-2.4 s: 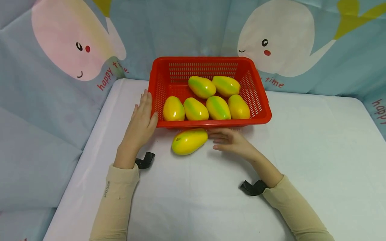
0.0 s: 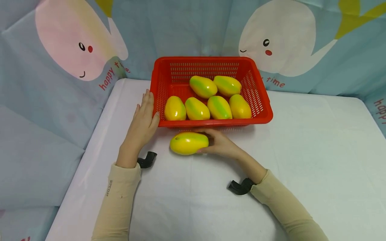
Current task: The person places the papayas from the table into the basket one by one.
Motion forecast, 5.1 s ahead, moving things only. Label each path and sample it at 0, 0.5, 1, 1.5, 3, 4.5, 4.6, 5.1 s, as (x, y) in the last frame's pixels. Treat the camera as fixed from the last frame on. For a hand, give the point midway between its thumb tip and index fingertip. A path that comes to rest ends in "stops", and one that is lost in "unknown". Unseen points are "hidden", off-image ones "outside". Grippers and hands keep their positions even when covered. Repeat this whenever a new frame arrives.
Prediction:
yellow-green papaya: (189, 143) (189, 144) (189, 143) (189, 143) (200, 129) (197, 89) stops
right hand: (191, 142) (187, 143) (188, 143) (187, 143) (200, 128) (195, 86) stops

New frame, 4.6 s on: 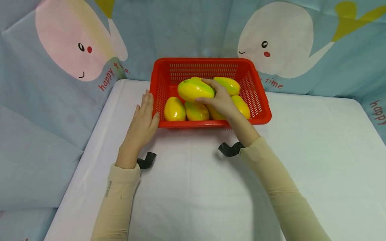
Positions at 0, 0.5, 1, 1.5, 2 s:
yellow-green papaya: (196, 90) (195, 92) (195, 91) (192, 89) (173, 87)

